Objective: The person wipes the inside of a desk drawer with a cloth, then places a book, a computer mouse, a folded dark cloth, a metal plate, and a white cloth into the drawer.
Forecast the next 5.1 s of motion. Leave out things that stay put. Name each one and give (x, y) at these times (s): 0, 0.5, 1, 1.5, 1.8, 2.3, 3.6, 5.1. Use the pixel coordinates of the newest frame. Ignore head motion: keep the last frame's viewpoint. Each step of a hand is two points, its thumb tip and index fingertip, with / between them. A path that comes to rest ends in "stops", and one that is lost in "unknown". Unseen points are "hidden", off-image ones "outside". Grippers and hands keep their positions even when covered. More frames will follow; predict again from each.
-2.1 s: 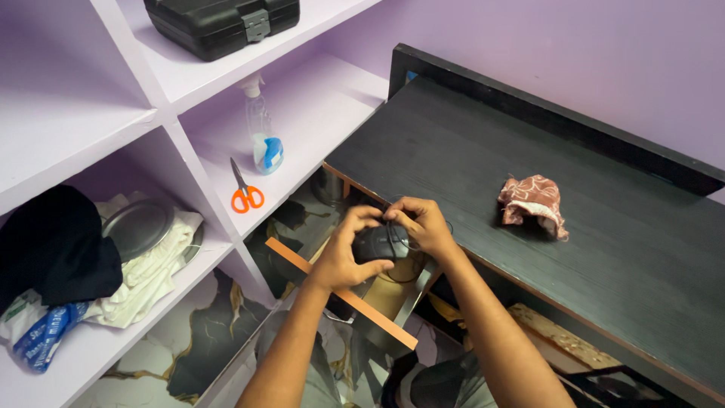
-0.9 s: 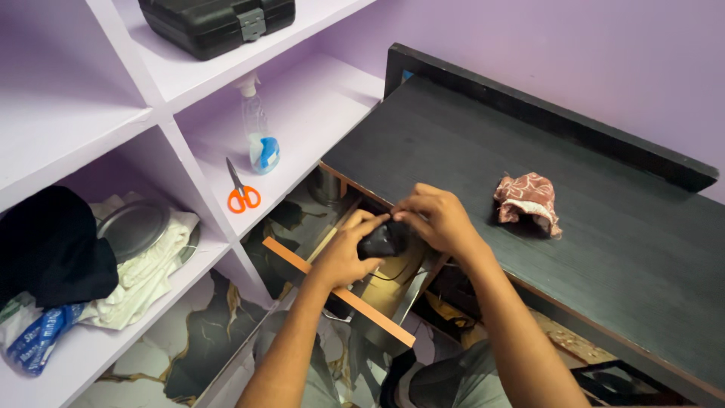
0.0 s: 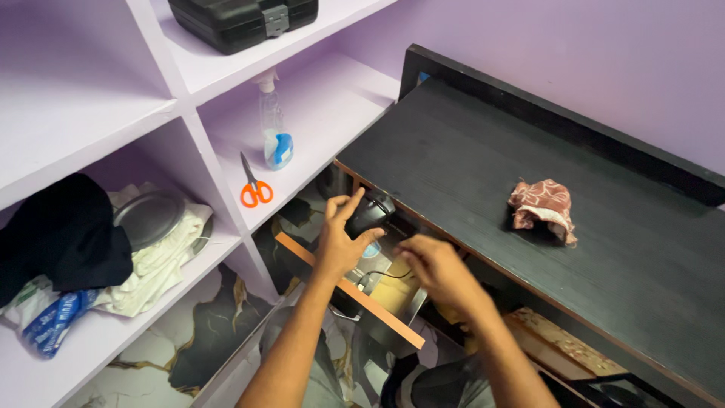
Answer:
black wired computer mouse: (369, 213) (392, 247) (372, 215) (383, 237) (392, 243) (377, 216) (380, 221) (371, 219)
left hand: (384, 233)/(364, 190) (395, 272)/(395, 218) (383, 236)/(371, 194) (390, 259)/(382, 220) (391, 267)/(387, 219) (388, 236)/(373, 197) (385, 237)/(366, 198) (381, 232)/(359, 207)
right hand: (403, 255)/(396, 248) (398, 225)/(400, 221) (377, 245)/(376, 252) (405, 223)/(402, 215) (393, 222)/(389, 222) (384, 264)/(375, 261) (381, 249)/(378, 255) (389, 261)/(381, 263)

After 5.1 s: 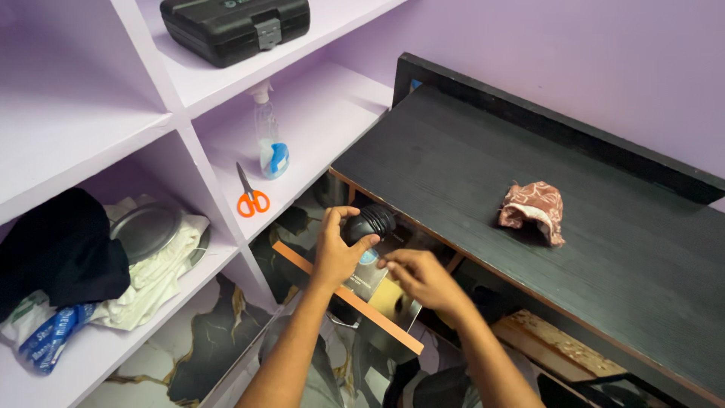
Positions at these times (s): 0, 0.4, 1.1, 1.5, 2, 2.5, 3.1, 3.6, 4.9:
black wired computer mouse: (368, 224) (389, 250) (371, 222) (382, 245) (385, 251) (389, 294) (391, 295) (391, 297) (404, 270)
left hand: (378, 237)/(357, 213) (391, 264)/(385, 233) (376, 236)/(360, 206) (387, 262)/(384, 225) (392, 279)/(376, 210) (391, 266)/(384, 227) (392, 267)/(385, 231) (388, 268)/(384, 238) (389, 272)/(385, 243)
right hand: (387, 266)/(379, 268) (393, 236)/(397, 227) (383, 264)/(375, 249) (388, 252)/(391, 227) (394, 270)/(378, 235) (401, 315)/(379, 287) (400, 308)/(389, 283) (398, 307)/(387, 276) (410, 277)/(402, 246)

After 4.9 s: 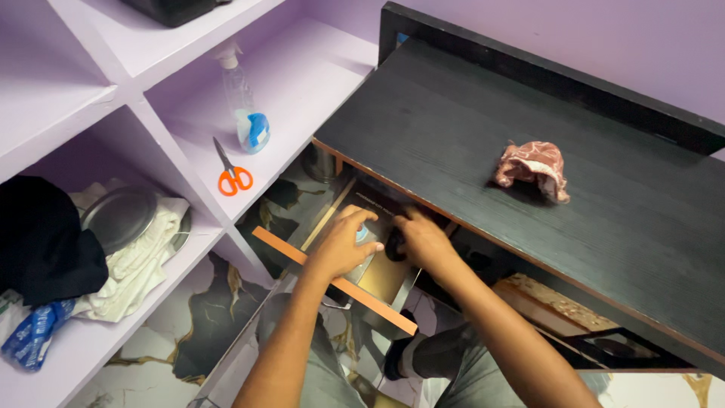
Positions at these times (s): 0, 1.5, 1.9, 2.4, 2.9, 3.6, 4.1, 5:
dark navy cloth: (45, 240) (45, 240) (45, 240) (51, 253) (179, 206) (276, 182) (297, 202) (360, 196)
left hand: (380, 247)/(375, 218) (357, 222)/(361, 203) (215, 225)/(191, 202) (44, 237)/(5, 230) (155, 218)/(128, 201) (186, 163)/(176, 155) (207, 170)/(188, 152) (340, 221)/(297, 173)
right hand: (404, 250)/(394, 218) (369, 234)/(359, 213) (255, 249)/(241, 211) (224, 261)/(198, 223) (210, 257)/(196, 190) (331, 247)/(323, 232) (360, 201)/(344, 185) (380, 160)/(373, 156)

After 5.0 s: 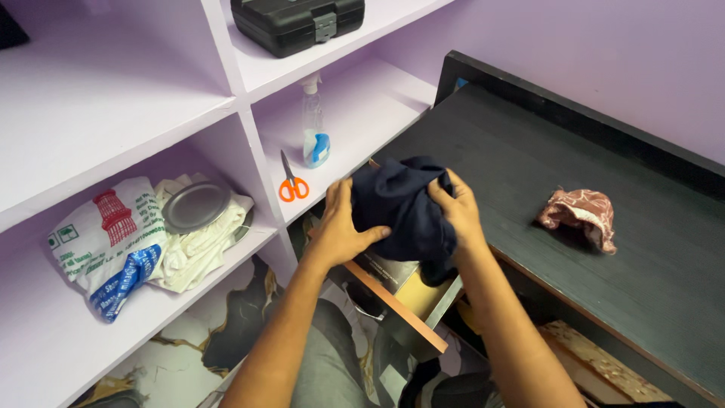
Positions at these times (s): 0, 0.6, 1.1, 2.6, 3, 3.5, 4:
dark navy cloth: (406, 212) (393, 226) (388, 237) (420, 220) (485, 218) (466, 211) (501, 245)
left hand: (386, 229)/(355, 181) (376, 206)/(376, 196) (384, 235)/(394, 206) (434, 164)/(405, 131) (463, 196)/(470, 146) (428, 184)/(424, 175) (526, 201)/(529, 125)
right hand: (431, 180)/(425, 176) (415, 218)/(419, 214) (400, 268)/(389, 245) (448, 211)/(452, 188) (573, 117)/(549, 143) (691, 149)/(670, 158) (595, 152)/(581, 149)

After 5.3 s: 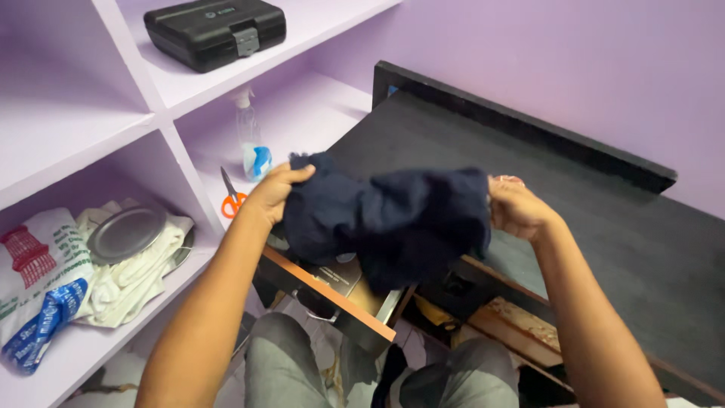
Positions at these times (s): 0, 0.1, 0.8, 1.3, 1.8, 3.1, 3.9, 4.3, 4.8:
dark navy cloth: (391, 221) (390, 222) (364, 247) (402, 228) (409, 249) (426, 223) (431, 197) (402, 207) (425, 196)
left hand: (311, 166)/(322, 156) (287, 158)/(299, 137) (347, 223)/(358, 211) (337, 205)/(331, 162) (386, 206)/(384, 187) (346, 171)/(352, 152) (293, 137)/(289, 111) (305, 167)/(308, 134) (291, 183)/(280, 186)
right hand: (499, 162)/(470, 175) (520, 160)/(497, 152) (395, 283)/(403, 250) (439, 207)/(432, 190) (420, 231)/(410, 196) (508, 192)/(501, 178) (578, 170)/(580, 148) (525, 206)/(521, 174) (590, 170)/(583, 174)

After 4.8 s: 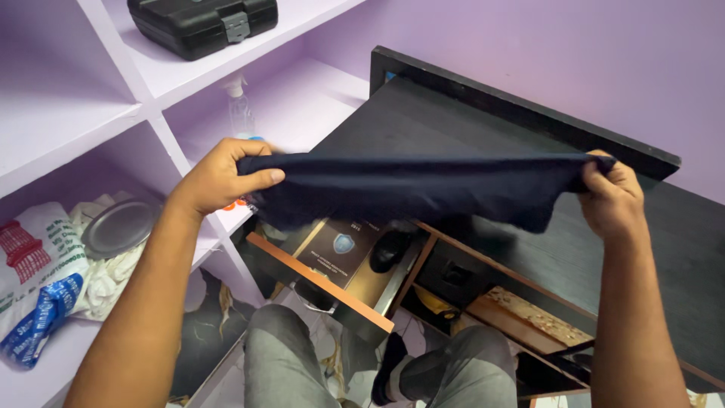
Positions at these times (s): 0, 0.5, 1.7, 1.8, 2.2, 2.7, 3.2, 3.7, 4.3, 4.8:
dark navy cloth: (419, 188) (420, 204) (419, 216) (402, 208) (365, 217) (381, 207) (389, 208) (380, 201) (369, 218) (341, 239)
left hand: (281, 178)/(270, 181) (294, 164)/(300, 156) (342, 153)/(342, 133) (380, 157)/(380, 138) (376, 170)/(373, 139) (328, 159)/(328, 131) (335, 181)/(341, 166) (329, 194)/(335, 191) (318, 197)/(312, 194) (304, 228)/(312, 225)
right hand: (588, 159)/(580, 163) (546, 151)/(541, 156) (491, 157)/(500, 141) (427, 172)/(435, 147) (401, 221)/(397, 168) (446, 197)/(437, 179) (446, 195)/(446, 159) (442, 201)/(441, 147) (435, 200)/(432, 195) (377, 230)/(369, 227)

